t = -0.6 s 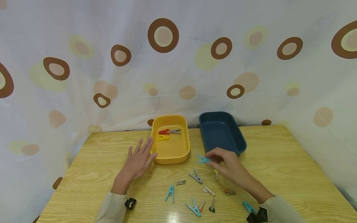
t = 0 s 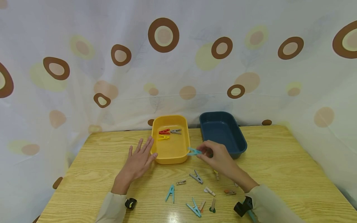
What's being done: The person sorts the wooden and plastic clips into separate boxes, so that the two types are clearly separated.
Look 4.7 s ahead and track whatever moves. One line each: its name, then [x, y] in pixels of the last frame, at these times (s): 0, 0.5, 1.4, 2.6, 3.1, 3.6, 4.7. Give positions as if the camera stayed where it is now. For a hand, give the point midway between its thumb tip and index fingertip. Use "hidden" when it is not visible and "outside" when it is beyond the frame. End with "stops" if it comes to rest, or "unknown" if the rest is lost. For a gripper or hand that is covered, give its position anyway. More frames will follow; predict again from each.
light blue plastic clip: [195, 152] [186, 144] [178, 140] [174, 135] [174, 135] [173, 135] [175, 138]
right hand: [200, 152] [190, 144] [182, 139] [180, 135] stops

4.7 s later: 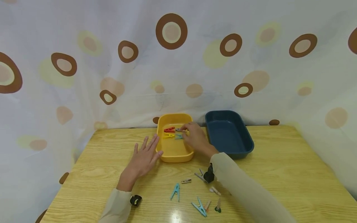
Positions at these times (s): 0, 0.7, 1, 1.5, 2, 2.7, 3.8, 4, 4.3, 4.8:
gray plastic clip: [200, 175] [200, 175] [200, 175] [200, 175] [200, 175] [201, 176] [201, 176] [200, 174] [201, 173] [200, 166]
right hand: [186, 131] [192, 136] [197, 142] [203, 152] [205, 162] [204, 172] [206, 175] [205, 173] [205, 170] [205, 165]

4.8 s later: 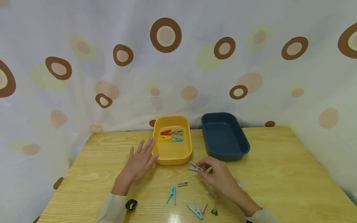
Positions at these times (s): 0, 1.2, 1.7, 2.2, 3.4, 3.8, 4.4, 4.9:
gray plastic clip: [196, 168] [183, 149] [176, 146] [170, 145] [165, 147] stops
right hand: [201, 167] [188, 148] [181, 146] [176, 144] [173, 142] [174, 140] [180, 146] [188, 152]

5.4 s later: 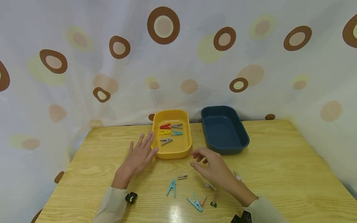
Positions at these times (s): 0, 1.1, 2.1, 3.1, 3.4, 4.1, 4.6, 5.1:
light blue plastic clip: [196, 203] [194, 202] [194, 199] [191, 187] [189, 176] [185, 153] [182, 145] [181, 140]
right hand: [194, 158] [194, 196] [195, 196] [193, 184] [193, 173] [190, 152] [186, 144] [185, 139]

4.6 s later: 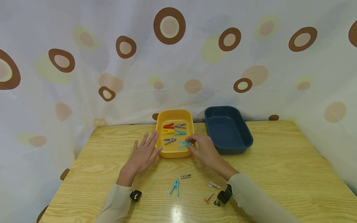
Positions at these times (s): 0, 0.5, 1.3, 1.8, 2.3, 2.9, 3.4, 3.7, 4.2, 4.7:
light blue plastic clip: [186, 144] [185, 139] [183, 136] [183, 135] [182, 139] stops
right hand: [190, 143] [188, 138] [187, 135] [187, 134] [187, 134] [193, 131] [201, 137] [211, 145] [222, 161] [235, 175]

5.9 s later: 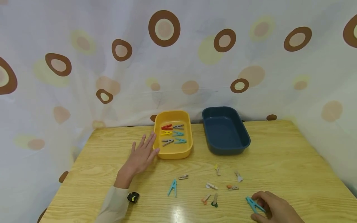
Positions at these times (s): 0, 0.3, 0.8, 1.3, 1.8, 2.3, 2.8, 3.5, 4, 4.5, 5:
large light blue plastic clip: [254, 204] [254, 205] [249, 200] [239, 193] [216, 175] [203, 160] [191, 151] [180, 143] [178, 142] [172, 142] [165, 145]
right hand: [251, 202] [251, 203] [248, 199] [239, 191] [219, 175] [207, 161] [198, 151] [187, 142] [184, 142] [178, 141] [171, 144]

